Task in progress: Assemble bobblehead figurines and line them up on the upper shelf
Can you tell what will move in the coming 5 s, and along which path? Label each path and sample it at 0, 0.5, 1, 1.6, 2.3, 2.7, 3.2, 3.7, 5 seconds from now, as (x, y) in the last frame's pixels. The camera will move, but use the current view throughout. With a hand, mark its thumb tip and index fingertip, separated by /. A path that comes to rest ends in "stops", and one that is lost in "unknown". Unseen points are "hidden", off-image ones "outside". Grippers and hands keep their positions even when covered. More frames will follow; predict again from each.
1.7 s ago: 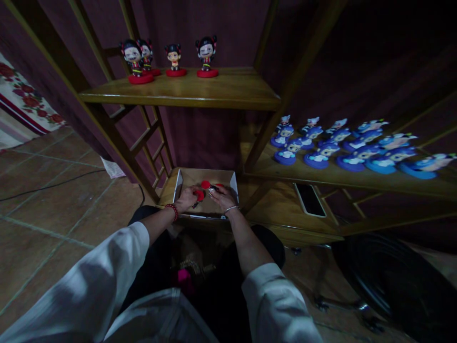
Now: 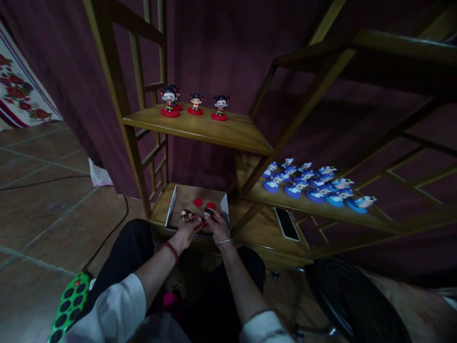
black-haired bobblehead figurine: (208, 213) (205, 205) (200, 206) (194, 204) (191, 200) (192, 201) (193, 200) (188, 197) (181, 204)
round red figurine base: (201, 222) (195, 219) (190, 217) (189, 213) (185, 210) (187, 211) (187, 210) (182, 208) (178, 215)
left hand: (203, 219)/(199, 218) (190, 214)/(192, 216) (185, 214)/(187, 214) (184, 211)/(188, 209) (179, 207)/(186, 204) (181, 206)/(187, 205) (182, 208)/(188, 205) (178, 206)/(185, 204) (172, 209)/(181, 210)
right hand: (206, 215)/(207, 208) (201, 207)/(205, 201) (197, 209)/(201, 201) (194, 207)/(197, 195) (189, 206)/(193, 191) (190, 209)/(193, 191) (190, 208)/(194, 193) (184, 205)/(187, 189) (177, 213)/(181, 195)

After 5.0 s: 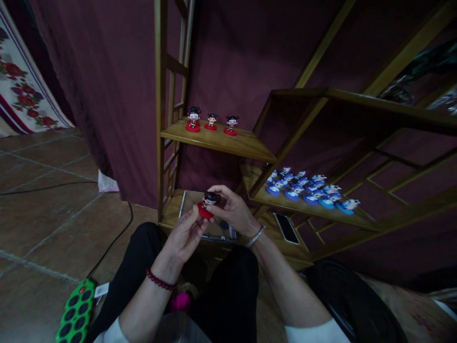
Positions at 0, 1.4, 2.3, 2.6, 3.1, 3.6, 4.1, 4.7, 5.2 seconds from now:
black-haired bobblehead figurine: (209, 200) (209, 202) (207, 201) (209, 197) (219, 171) (233, 156) (233, 141) (229, 129) (232, 123)
round red figurine base: (204, 211) (203, 212) (202, 213) (204, 208) (214, 184) (228, 172) (229, 157) (224, 140) (228, 134)
left hand: (199, 206)/(206, 207) (203, 211)/(203, 205) (200, 210)/(204, 209) (204, 207)/(206, 203) (212, 183)/(213, 175) (229, 168)/(227, 162) (230, 149)/(227, 148) (227, 139)/(223, 134) (231, 136)/(227, 130)
right hand: (207, 207)/(208, 193) (207, 209)/(208, 198) (205, 210)/(205, 196) (207, 206)/(207, 193) (218, 178)/(215, 160) (231, 167)/(226, 149) (229, 152)/(226, 136) (231, 137)/(227, 124) (234, 139)/(231, 124)

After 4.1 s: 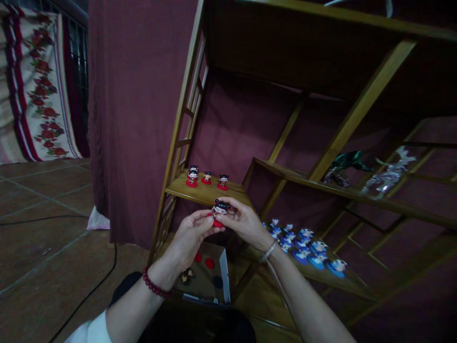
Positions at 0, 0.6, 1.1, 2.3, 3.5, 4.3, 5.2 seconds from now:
black-haired bobblehead figurine: (220, 210) (218, 198) (220, 192) (222, 186) (218, 191) (220, 191) (225, 191)
round red figurine base: (217, 222) (214, 206) (217, 200) (220, 195) (218, 198) (219, 198) (224, 199)
left hand: (217, 218)/(216, 213) (216, 207)/(213, 199) (219, 203)/(217, 195) (218, 199)/(220, 195) (214, 203)/(217, 198) (215, 200)/(217, 197) (218, 201)/(221, 198)
right hand: (217, 218)/(216, 203) (219, 205)/(217, 192) (221, 206)/(220, 192) (223, 197)/(224, 186) (216, 202)/(217, 192) (218, 200)/(220, 199) (222, 200)/(227, 202)

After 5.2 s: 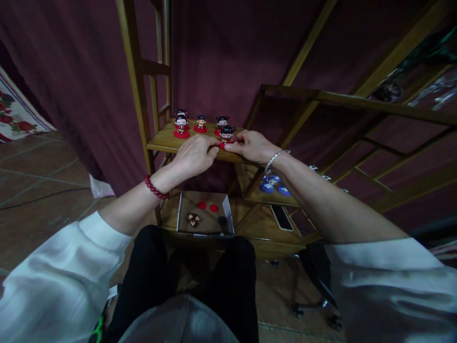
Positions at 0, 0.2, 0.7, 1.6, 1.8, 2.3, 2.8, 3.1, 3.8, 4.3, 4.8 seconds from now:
black-haired bobblehead figurine: (226, 134) (227, 134) (232, 134) (240, 131) (241, 131) (242, 129) (241, 128) (241, 128) (241, 127) stops
round red figurine base: (225, 145) (226, 145) (230, 144) (238, 140) (239, 140) (239, 138) stops
left hand: (217, 149)/(221, 145) (219, 148)/(223, 145) (223, 147)/(226, 145) (233, 147)/(236, 146) (235, 148)/(237, 146) (242, 148)/(237, 149) (242, 149)/(235, 149) (243, 149)/(235, 148) (242, 150)/(235, 146) (243, 149)/(234, 147) (232, 145)/(231, 144)
right hand: (223, 147)/(229, 149) (224, 147)/(229, 150) (226, 147)/(231, 146) (235, 142)/(239, 144) (236, 140)/(243, 141) (238, 137)/(246, 137) (236, 135)/(246, 134) (236, 136)/(247, 133) (238, 138)/(243, 132) (246, 139)/(244, 130) (239, 147)/(228, 138)

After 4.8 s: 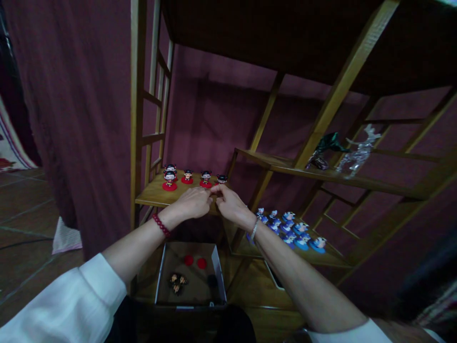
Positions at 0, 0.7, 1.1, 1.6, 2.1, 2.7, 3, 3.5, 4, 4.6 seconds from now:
left hand: (213, 200)/(213, 197) (212, 199)/(213, 195) (211, 198)/(211, 196) (212, 198)/(211, 195) (205, 196)/(205, 196) (204, 193)/(206, 192) (210, 193)/(216, 193) (221, 191)/(218, 192) stops
right hand: (220, 200)/(210, 192) (211, 195)/(205, 189) (210, 193)/(204, 189) (211, 193)/(206, 188) (216, 194)/(211, 187) (233, 210)/(225, 200) (235, 214)/(227, 201) (230, 199)/(221, 193) (224, 197)/(218, 194) (225, 196)/(219, 194)

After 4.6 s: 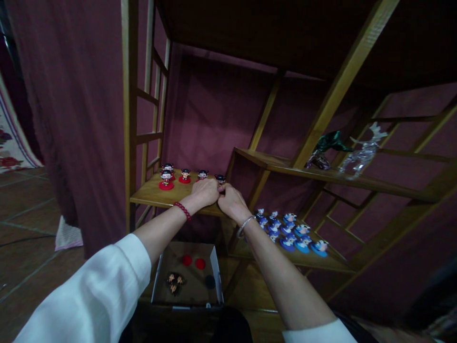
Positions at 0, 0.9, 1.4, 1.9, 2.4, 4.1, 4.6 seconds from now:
left hand: (220, 190)/(216, 191) (213, 225)/(220, 216) (200, 256)/(208, 251) (187, 274)/(195, 263) (179, 293)/(186, 285) (167, 297)/(172, 286) (169, 295)/(172, 285)
right hand: (222, 196)/(216, 193) (225, 227)/(214, 216) (206, 260)/(196, 247) (193, 273)/(184, 263) (186, 286)/(178, 281) unknown

